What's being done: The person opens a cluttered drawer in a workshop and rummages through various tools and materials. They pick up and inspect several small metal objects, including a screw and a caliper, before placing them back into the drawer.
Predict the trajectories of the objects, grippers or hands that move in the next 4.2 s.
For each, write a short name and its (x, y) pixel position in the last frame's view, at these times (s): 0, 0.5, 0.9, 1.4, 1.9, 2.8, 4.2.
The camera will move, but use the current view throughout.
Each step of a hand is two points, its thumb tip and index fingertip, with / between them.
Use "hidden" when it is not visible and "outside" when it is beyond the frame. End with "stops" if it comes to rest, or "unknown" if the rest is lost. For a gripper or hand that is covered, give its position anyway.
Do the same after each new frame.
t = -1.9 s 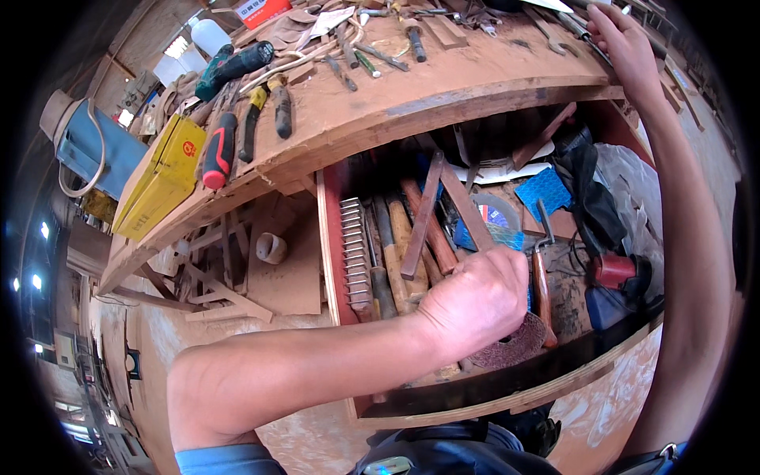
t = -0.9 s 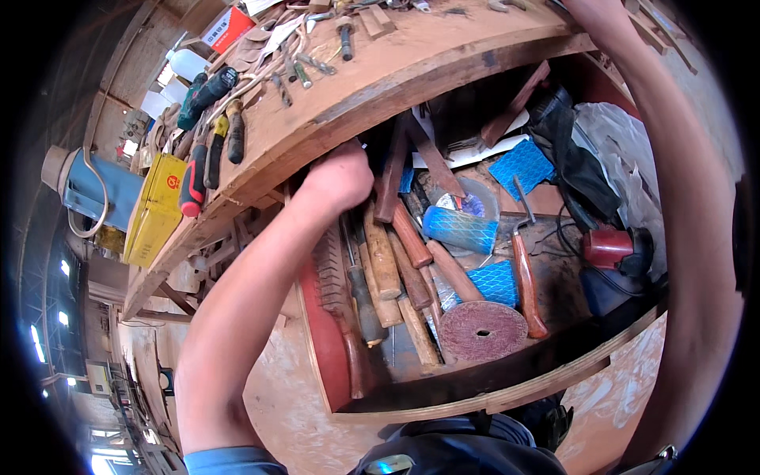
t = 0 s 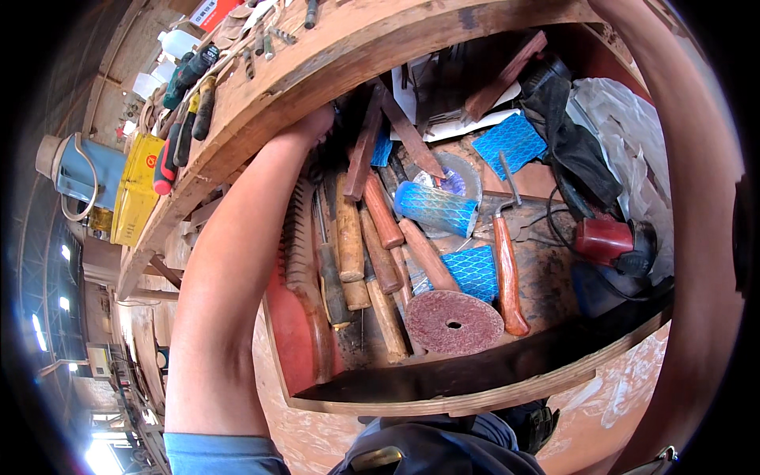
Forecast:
wooden wire brush: (299, 247) (299, 247) (299, 247) (299, 247) (299, 247) (320, 222) (328, 171)
left hand: (335, 94)/(330, 83) (344, 89)/(341, 85) (328, 64)/(326, 42) (338, 98)/(335, 91) (333, 96)/(329, 81) (330, 290)/(345, 224) (360, 238)/(366, 222)

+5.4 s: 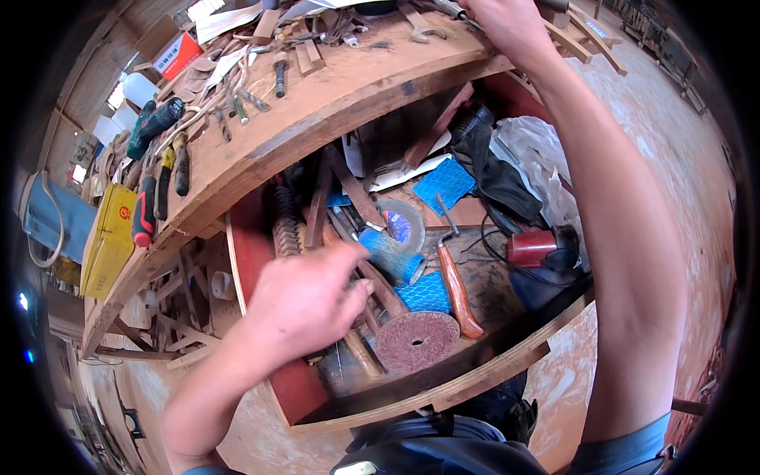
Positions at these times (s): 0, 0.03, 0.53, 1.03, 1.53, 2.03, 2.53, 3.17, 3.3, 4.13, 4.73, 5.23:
metal drill bit: hidden hidden (320, 267) (340, 255) (341, 223) (390, 205) (375, 204) (391, 218) hidden hidden hidden hidden
left hand: (359, 288)/(362, 260) (361, 280)/(355, 254) (322, 223)/(332, 233) (331, 211)/(331, 220) (327, 196)/(330, 200) (393, 265)/(404, 241) (373, 267)/(383, 248) (372, 255)/(382, 238) (385, 235)/(391, 222) (370, 195)/(364, 196) (358, 186)/(355, 187) (372, 190)/(365, 190)

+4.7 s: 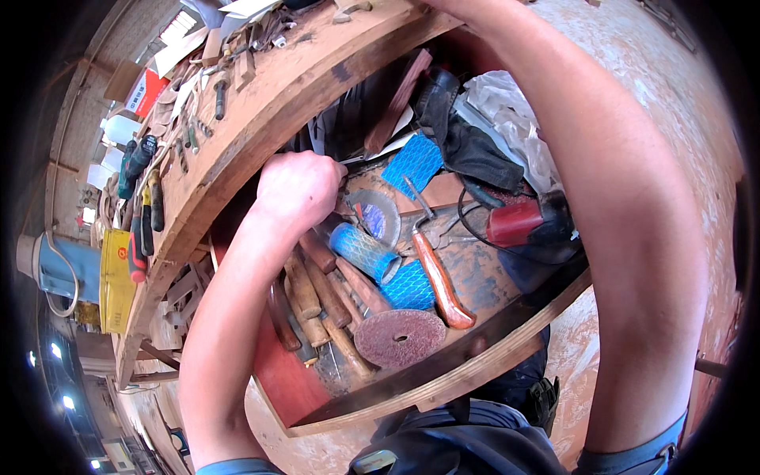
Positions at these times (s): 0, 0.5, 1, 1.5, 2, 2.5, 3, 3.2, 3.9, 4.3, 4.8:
metal drill bit: hidden hidden (361, 169) (359, 195) (361, 223) (360, 222) (331, 186) (315, 195) (277, 223) (270, 207) (263, 213)
cigarette: hidden hidden outside outside outside outside outside outside outside outside (592, 98)
left hand: (330, 183)/(329, 183) (345, 183)/(340, 185) (361, 183)/(362, 180) (359, 212)/(354, 211) (357, 219)/(357, 217) (358, 220)/(360, 217) (312, 175)/(324, 175) (295, 185)/(315, 187) (277, 246)/(288, 237) (278, 233)/(281, 225) (276, 233)/(279, 232)

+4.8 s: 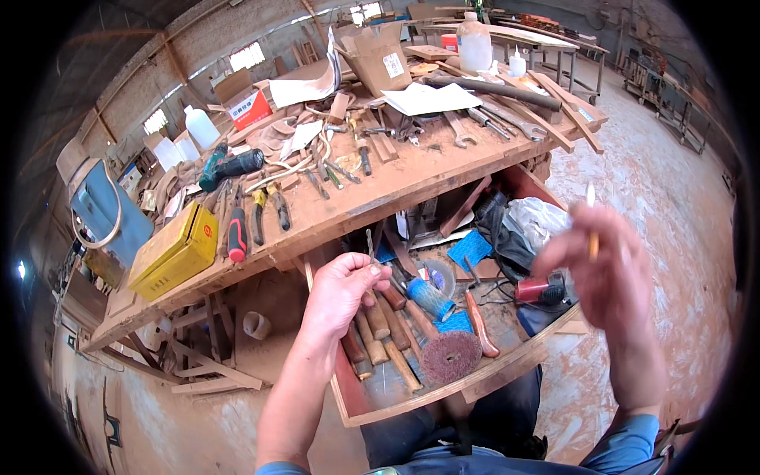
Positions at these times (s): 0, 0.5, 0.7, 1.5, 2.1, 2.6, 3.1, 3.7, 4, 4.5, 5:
metal drill bit: (370, 249) (372, 265) (371, 268) (326, 259) (320, 250) (352, 267) hidden hidden hidden hidden hidden
white paper booklet: (430, 99) (430, 99) (430, 99) (430, 99) (430, 99) (430, 99) (430, 99) (420, 111) (424, 112) (398, 117) (228, 85)
cigarette: (591, 216) (412, 466) outside hidden hidden hidden hidden hidden hidden hidden hidden
left hand: (376, 267)/(377, 267) (369, 270)/(373, 257) (366, 273)/(372, 260) (322, 272)/(325, 251) (318, 284)/(337, 257) (347, 298)/(356, 276) (340, 205)/(329, 184) (368, 134)/(367, 147) (382, 128)/(387, 140) (352, 140)/(358, 150) (177, 122)/(183, 128)

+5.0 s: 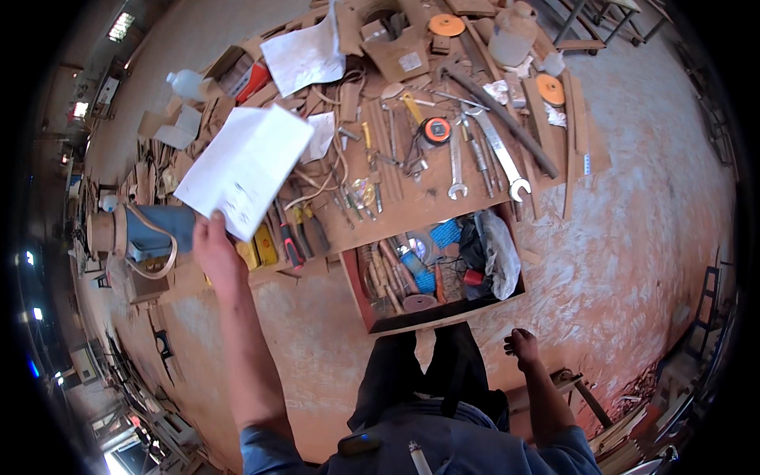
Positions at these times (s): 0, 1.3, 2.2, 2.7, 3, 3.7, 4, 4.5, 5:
metal drill bit: hidden hidden (348, 324) (347, 328) (340, 333) (345, 317) (360, 313) (347, 329) (373, 341)
steel vernier caliper: hidden hidden hidden hidden hidden (493, 241) (538, 249) (454, 334) (447, 347)
white paper booklet: (245, 167) (323, 141) (331, 145) stops
left hand: (215, 212)/(220, 207) (294, 163)/(296, 165) (353, 340)/(356, 327) (349, 345)/(355, 335) (343, 348)/(348, 339) (348, 336)/(346, 314) (361, 320)/(360, 294) (343, 338)/(340, 298) (370, 350)/(379, 327)
right hand: (514, 330)/(509, 332) (498, 340)/(494, 341) (496, 272)/(514, 247) (482, 238)/(484, 232) (485, 232)/(486, 233) (493, 251)/(497, 251) (543, 249)/(532, 250) (475, 341)/(455, 357) (466, 357)/(443, 365)

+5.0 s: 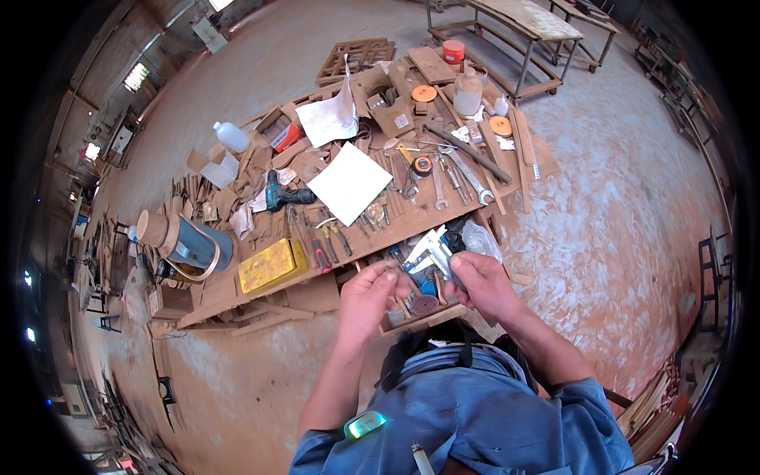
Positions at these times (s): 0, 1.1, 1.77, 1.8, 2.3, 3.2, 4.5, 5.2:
metal drill bit: (393, 272) (400, 275) (402, 276) (402, 276) (403, 278) (397, 295) (369, 307) (372, 298)
steel vernier caliper: (441, 256) (435, 272) (431, 267) (431, 267) (431, 266) (426, 282) (482, 254) (479, 252)
left hand: (392, 277)/(396, 264) (402, 270)/(406, 259) (404, 272)/(407, 259) (403, 273)/(407, 260) (407, 273)/(408, 258) (402, 293)/(405, 282) (374, 308)/(369, 304) (374, 304)/(375, 297)
right hand: (454, 259)/(442, 276) (448, 280)/(443, 293) (444, 274)/(435, 282) (444, 274)/(435, 280) (446, 275)/(443, 285) (442, 288)/(436, 294) (481, 267)/(481, 266) (480, 279)/(485, 274)

